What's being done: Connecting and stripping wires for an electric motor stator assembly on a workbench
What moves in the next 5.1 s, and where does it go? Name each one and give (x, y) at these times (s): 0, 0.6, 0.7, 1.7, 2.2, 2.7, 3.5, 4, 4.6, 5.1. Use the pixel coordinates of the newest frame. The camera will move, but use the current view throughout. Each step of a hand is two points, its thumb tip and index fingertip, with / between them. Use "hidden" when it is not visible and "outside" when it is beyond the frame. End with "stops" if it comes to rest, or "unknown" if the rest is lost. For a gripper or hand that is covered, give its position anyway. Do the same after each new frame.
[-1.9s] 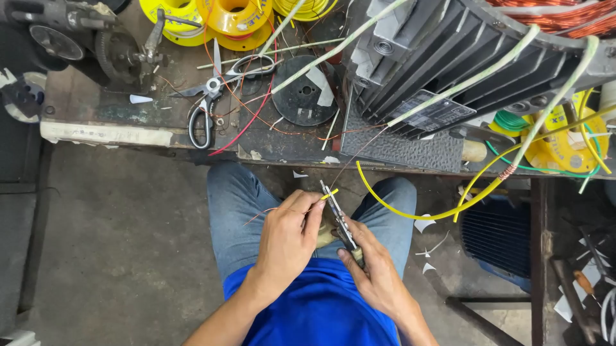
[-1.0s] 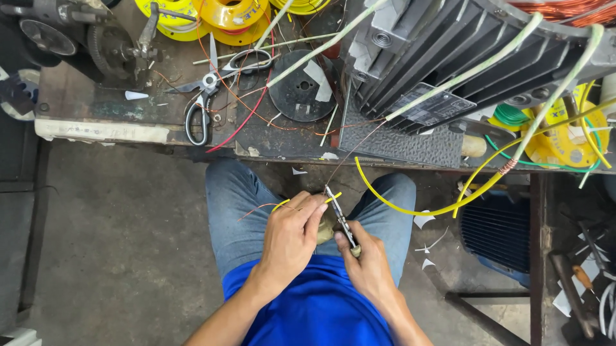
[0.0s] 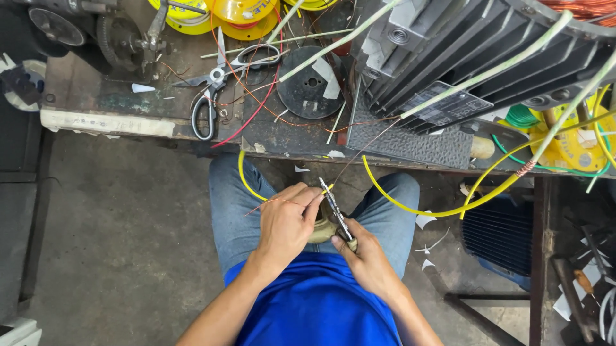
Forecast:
wire stripper with beige handles: (338, 214) (337, 208) (337, 206) hidden hidden (368, 179) (270, 85) (274, 100) stops
short yellow wire: (256, 193) (254, 191) (259, 190) (351, 213) (343, 224) (344, 150) (267, 200) (312, 223) (365, 257) (285, 267)
left hand: (319, 195)/(323, 194) (316, 190)/(319, 195) (324, 183)/(322, 190) (333, 159)/(341, 162) (332, 174)/(333, 177) (340, 163)/(346, 177) (256, 222)/(275, 221) (303, 233)/(319, 239) (363, 252)/(349, 269) (395, 316)/(395, 293)
right hand: (333, 237)/(328, 226) (331, 226)/(333, 234) (329, 225)/(332, 235) (332, 193)/(329, 191) (337, 191)/(335, 193) (363, 173)/(361, 179) (271, 120)/(286, 69) (356, 236)/(349, 206) (372, 261)/(372, 254) (408, 291)/(414, 308)

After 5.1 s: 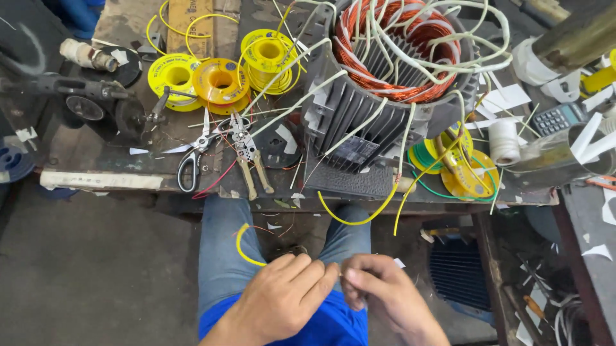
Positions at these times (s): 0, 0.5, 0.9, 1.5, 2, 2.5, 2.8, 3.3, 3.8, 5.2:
short yellow wire: (252, 260) (367, 163) (381, 163) (343, 196) (324, 224) (379, 247) (395, 223) (398, 215) (391, 217) hidden
motor stator with copper windings: (387, 79) (387, 79) (387, 79) (384, 76) (376, 88) stops
left hand: (332, 280)/(333, 267) (396, 159)/(399, 152) (407, 161)/(408, 157) (385, 216)/(402, 212) (322, 229)/(341, 227) (389, 211)/(398, 202) (400, 208)/(400, 202) (406, 204)/(407, 199) (404, 202)/(399, 188) (166, 229)/(173, 216)
right hand: (346, 272)/(355, 291) (395, 181)/(405, 169) (405, 181)/(410, 172) (465, 170)/(464, 160) (397, 204)/(412, 185) (395, 214)/(398, 203) (399, 214)/(398, 203) (405, 216)/(402, 201) (400, 217)/(398, 206) (249, 181)/(245, 154)

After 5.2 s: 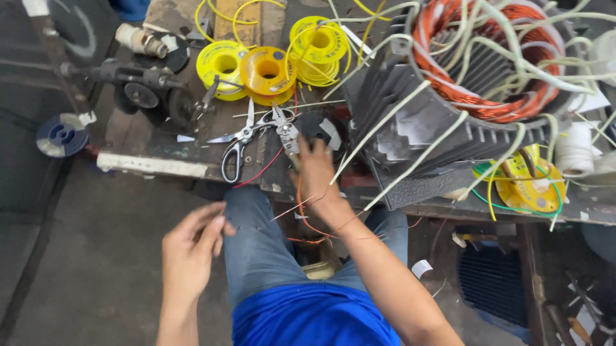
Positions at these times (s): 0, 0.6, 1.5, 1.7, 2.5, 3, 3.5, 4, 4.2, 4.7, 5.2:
wire stripper with beige handles: (290, 140) (291, 173) (285, 184) stops
short yellow wire: hidden (245, 184) (249, 183) (250, 182) (254, 183) (257, 181) (255, 182) (255, 184) (213, 202) (211, 201) (217, 201)
left hand: (220, 219)/(225, 206) (261, 171)/(265, 165) (261, 169)/(268, 167) (262, 169)/(268, 169) (267, 172)/(273, 173) stops
right hand: (293, 174)/(291, 146) (280, 209)/(281, 188) (290, 211)/(286, 177) (291, 211)/(288, 176) (290, 218)/(287, 178) (292, 213)/(290, 190) (294, 218)/(290, 179) (295, 218)/(290, 178) (298, 216)/(294, 180) (298, 214)/(295, 186) (295, 214)/(294, 187)

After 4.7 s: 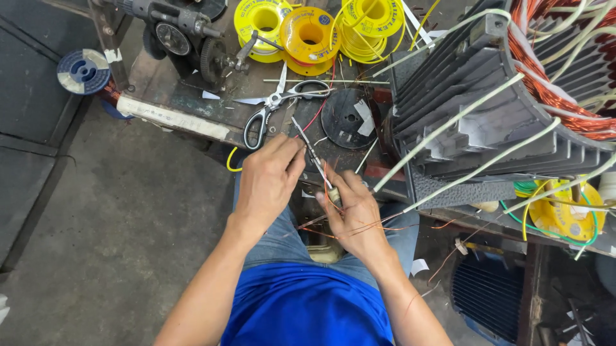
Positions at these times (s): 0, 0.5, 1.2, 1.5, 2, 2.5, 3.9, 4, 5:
wire stripper with beige handles: (319, 165) (316, 166) (319, 168) (318, 168) (321, 172) (316, 123) (321, 121) stops
short yellow wire: (234, 168) (240, 170) (254, 155) (246, 168) (286, 159) (291, 169) (465, 260) (457, 236) (508, 250)
left hand: (303, 149)/(306, 152) (301, 149)/(303, 154) (306, 152)/(307, 158) (305, 152)/(306, 157) (304, 150)/(306, 154) (308, 163)/(312, 161) (462, 303)/(464, 298) (463, 285)/(465, 281) (534, 234)/(533, 229)
right hand: (319, 197)/(322, 167) (316, 197)/(320, 169) (315, 198)/(318, 171) (313, 198)/(319, 165) (313, 197)/(314, 178) (315, 144)/(326, 112) (491, 231)/(469, 211) (485, 227)/(476, 212) (511, 250)/(504, 234)

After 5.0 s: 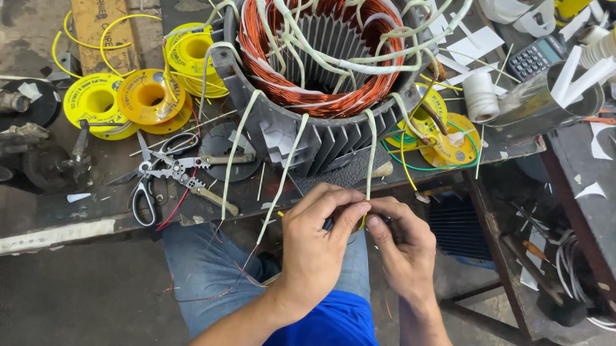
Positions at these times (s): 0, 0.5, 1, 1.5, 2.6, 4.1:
short yellow wire: (362, 223) (352, 233) (343, 248) (353, 242) (365, 239) hidden
left hand: (366, 203)/(364, 199) (367, 205)/(362, 204) (367, 202)/(369, 205) (371, 198)/(374, 208) (384, 182)/(369, 199) (422, 186)/(409, 194)
right hand: (371, 219)/(363, 207) (365, 219)/(359, 208) (366, 224)/(360, 208) (376, 221)/(366, 219) (391, 213)/(387, 211) (429, 201)/(432, 195)

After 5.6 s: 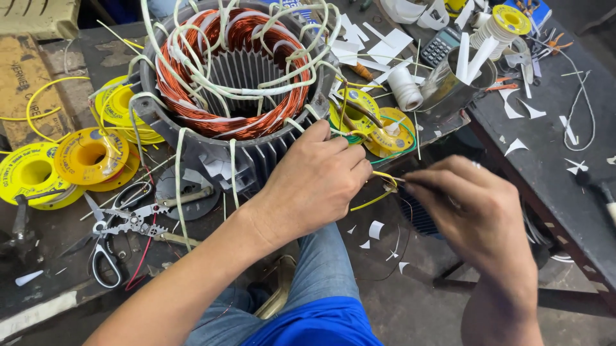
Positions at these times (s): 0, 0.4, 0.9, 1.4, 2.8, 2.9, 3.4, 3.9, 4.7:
short yellow wire: (383, 194) (411, 187) (407, 201) (381, 199) (402, 196) (401, 193) (372, 207) (370, 205) (306, 247)
left hand: (350, 170)/(348, 179) (363, 171)/(353, 181) (363, 184)/(346, 197) (338, 186)/(337, 193) (364, 183)/(354, 202) (355, 188)/(351, 203) (346, 199)/(342, 205) (331, 198)/(335, 203) (294, 262)/(284, 238)
right hand: (406, 188)/(406, 179) (349, 200)/(343, 202) (377, 130)/(369, 130) (418, 315)/(379, 316) (355, 232)/(349, 236) (353, 230)/(347, 230) (363, 224)/(362, 190) (355, 205)/(355, 199) (315, 261)/(305, 232)

